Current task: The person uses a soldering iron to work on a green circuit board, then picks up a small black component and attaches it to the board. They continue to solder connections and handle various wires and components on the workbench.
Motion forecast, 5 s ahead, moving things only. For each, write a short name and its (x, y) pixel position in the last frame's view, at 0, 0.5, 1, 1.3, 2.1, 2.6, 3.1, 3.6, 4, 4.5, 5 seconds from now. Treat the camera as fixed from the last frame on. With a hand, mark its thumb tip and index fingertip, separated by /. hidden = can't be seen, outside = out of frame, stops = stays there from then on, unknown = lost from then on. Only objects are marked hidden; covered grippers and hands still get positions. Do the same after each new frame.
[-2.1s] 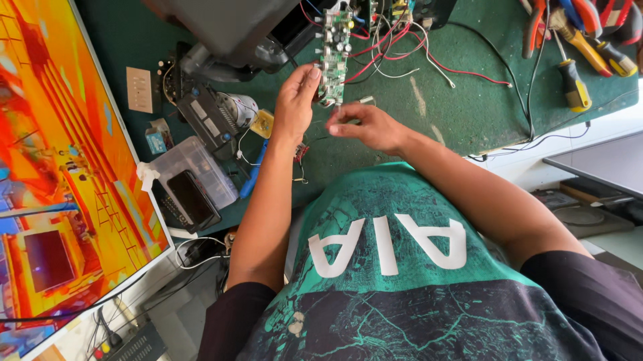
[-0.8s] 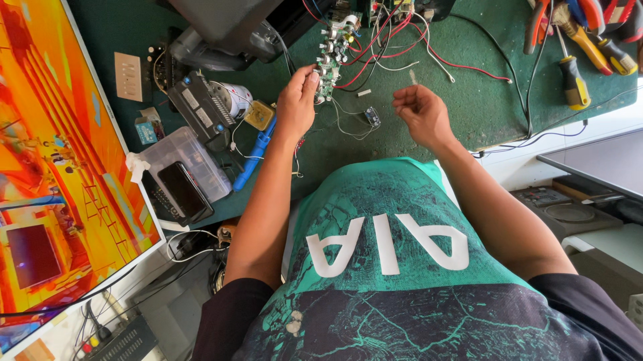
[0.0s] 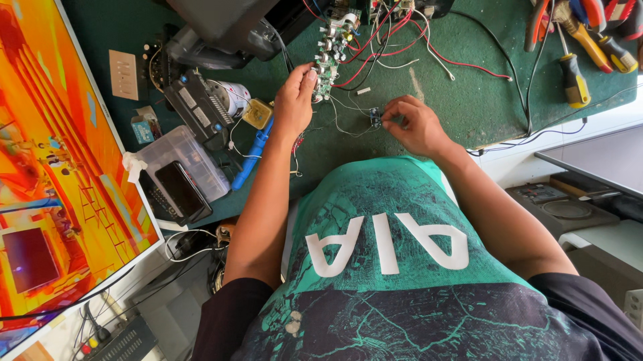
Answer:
long green circuit board: (332, 55) (331, 55) (330, 56) (328, 57) (333, 58) (347, 75) (344, 69) (339, 68) (338, 70) stops
small black circuit module: (375, 117) (378, 134) (378, 134) (378, 134) (378, 134) (378, 134) (312, 128) (280, 120) (266, 104) (258, 102) (263, 98)
short thin white wire: (363, 132) (374, 152) (394, 100) (396, 102) (415, 104) (399, 102) hidden hidden hidden hidden hidden
left hand: (311, 74)/(318, 68) (309, 70)/(315, 70) (310, 70)/(315, 69) (305, 69)/(310, 72) (311, 80)/(314, 73) (342, 103)/(330, 71) (317, 97)/(326, 93) (339, 109)/(341, 113) (343, 111)/(338, 113) (341, 109)/(337, 109) (340, 107)/(338, 107)
right hand: (387, 124)/(385, 121) (400, 135)/(401, 133) (401, 136)/(406, 132) (401, 135)/(406, 130) (396, 141)/(400, 135) (382, 139)/(381, 136) (350, 127)/(343, 125) (337, 126)/(345, 126) (354, 109)/(353, 108) (350, 105)/(352, 93) (361, 98)/(362, 92)

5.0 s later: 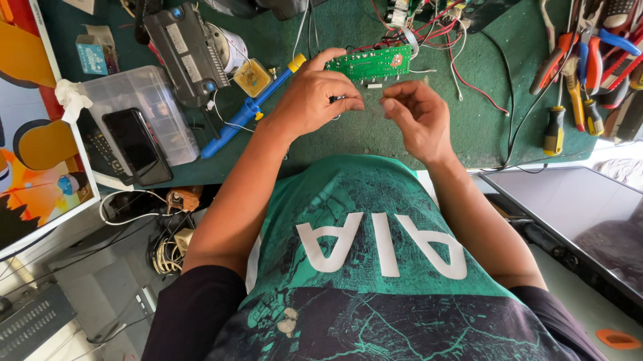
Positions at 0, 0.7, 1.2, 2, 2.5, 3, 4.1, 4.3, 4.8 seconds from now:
long green circuit board: (368, 64) (369, 62) (388, 59) (381, 62) (380, 66) (390, 66) (380, 66) (390, 63) (389, 65)
small black circuit module: (334, 99) (339, 121) (254, 161) hidden hidden hidden hidden hidden hidden
left hand: (363, 105)/(359, 104) (360, 99)/(361, 96) (232, 107)/(246, 99) (288, 91)/(293, 77) (336, 61)/(337, 60) (355, 56)/(355, 58) (352, 61)/(349, 63) (351, 56)/(346, 62) (354, 62)/(347, 65)
right hand: (387, 102)/(388, 95) (406, 68)/(406, 70) (431, 61)/(427, 73) (419, 70)/(419, 74) (417, 77)/(419, 74) (424, 78)/(421, 82) (385, 52)/(397, 44) (434, 58)/(444, 71) (419, 73)/(425, 76)

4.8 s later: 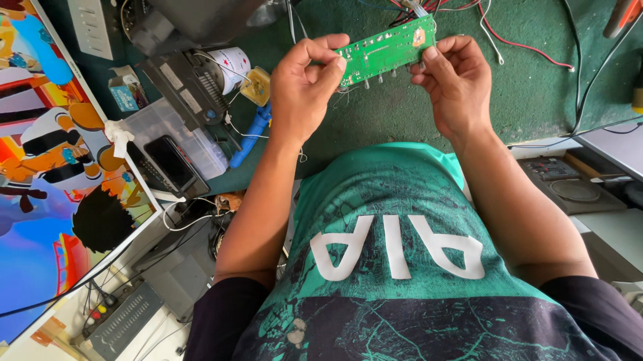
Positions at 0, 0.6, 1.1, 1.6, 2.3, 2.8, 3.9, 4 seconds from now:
long green circuit board: (387, 52) (387, 53) (383, 49) (379, 54) (376, 65) (365, 61) (373, 50) (373, 49)
orange soldering iron: hidden hidden hidden outside hidden hidden (431, 80) (431, 79)
left hand: (342, 62)/(334, 68) (342, 63)/(334, 68) (336, 63)/(327, 64) (333, 65)/(326, 68) (331, 73)/(323, 75) (323, 65)/(318, 67) (330, 62)/(323, 68) (330, 62)/(323, 68)
right hand: (429, 51)/(439, 51) (431, 53)/(439, 54) (534, 8)/(528, 25) outside unknown

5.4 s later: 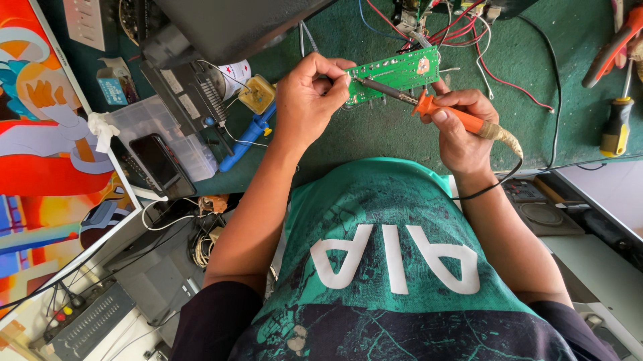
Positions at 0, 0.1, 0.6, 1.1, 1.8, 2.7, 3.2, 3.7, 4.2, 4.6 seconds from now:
long green circuit board: (393, 74) (393, 74) (392, 73) (392, 75) (379, 73) (388, 80) (386, 77) (434, 38) (439, 30) (421, 53)
small black circuit module: hidden hidden hidden hidden hidden hidden hidden (366, 72) (342, 127) (314, 146)
orange soldering iron: (440, 109) (440, 109) (443, 109) (504, 117) outside outside stops
left hand: (346, 80)/(339, 85) (346, 80)/(339, 85) (347, 80)/(339, 84) (347, 79)/(340, 80) (339, 75)/(332, 77) (342, 82)/(333, 84) (340, 82)/(334, 76) (335, 115)/(314, 70) (333, 134)/(340, 119) (299, 151)/(307, 140)
right hand: (439, 111)/(440, 105) (439, 110)/(440, 105) (444, 110)/(448, 104) (532, 122)/(516, 114) outside outside (429, 80)/(424, 83) (490, 45)/(472, 68) (498, 42)/(477, 68) (479, 55)/(461, 75)

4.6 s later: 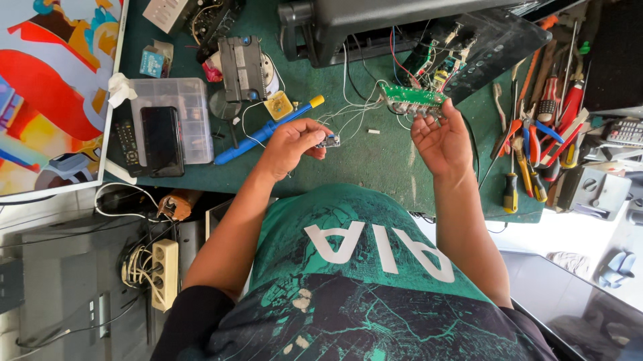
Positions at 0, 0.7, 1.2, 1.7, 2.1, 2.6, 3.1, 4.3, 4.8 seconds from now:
long green circuit board: (413, 97) (382, 112) (377, 109) (381, 108) (381, 108) (381, 108) (381, 108) (392, 100) (390, 108)
small black circuit module: (330, 140) (316, 131) (318, 126) (318, 126) (318, 126) (318, 126) (318, 126) hidden hidden
small red circuit module with white lead: hidden hidden (297, 141) (307, 155) (316, 151) (345, 148) stops
left hand: (323, 135)/(329, 132) (324, 157)/(307, 128) (288, 140)/(289, 132) (311, 157)/(304, 137) (283, 145)/(285, 141) (308, 140)/(305, 135) (305, 138)/(301, 135) (395, 109)/(403, 98) (399, 115)/(399, 101)
right hand: (448, 102)/(436, 115) (402, 122)/(404, 123) (404, 132)/(407, 129) (360, 159)/(360, 139) (333, 162)/(329, 147) (364, 162)/(364, 151) (416, 165)/(418, 157) (442, 117)/(445, 112) (431, 95)/(437, 86)

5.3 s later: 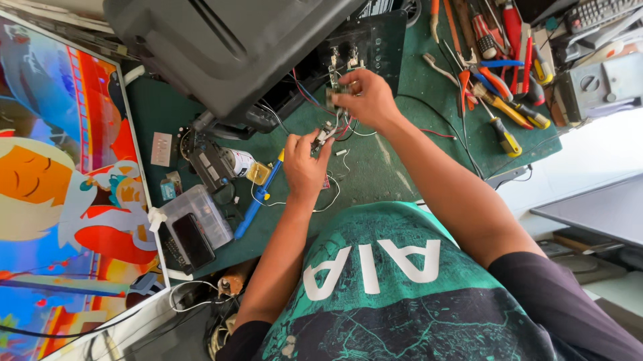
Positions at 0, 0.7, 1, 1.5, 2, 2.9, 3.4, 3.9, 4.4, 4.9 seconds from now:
long green circuit board: (323, 137) (333, 138) (325, 150) (312, 149) (309, 144) (311, 144) (321, 141) (326, 147) (325, 143) (310, 152)
small USB port board with ribbon cable: (336, 97) (376, 112) (315, 120) (314, 121) (314, 121) (318, 104) (340, 112) (340, 112) (340, 112) (340, 118)
left hand: (331, 137)/(318, 131) (341, 141)/(329, 131) (337, 148)/(323, 145) (320, 147)/(307, 143) (319, 149)/(305, 144) (320, 141)/(307, 135) (329, 145)/(316, 138) (333, 151)/(326, 142) (331, 159)/(326, 132) (316, 163)/(316, 134)
right hand: (335, 100)/(342, 84) (382, 124)/(382, 107) (320, 110)/(312, 96) (356, 95)/(359, 100) (352, 123)/(356, 124) (326, 108)/(332, 99) (323, 141)/(326, 133) (335, 145)/(339, 141) (330, 148)/(336, 144) (350, 124)/(352, 119)

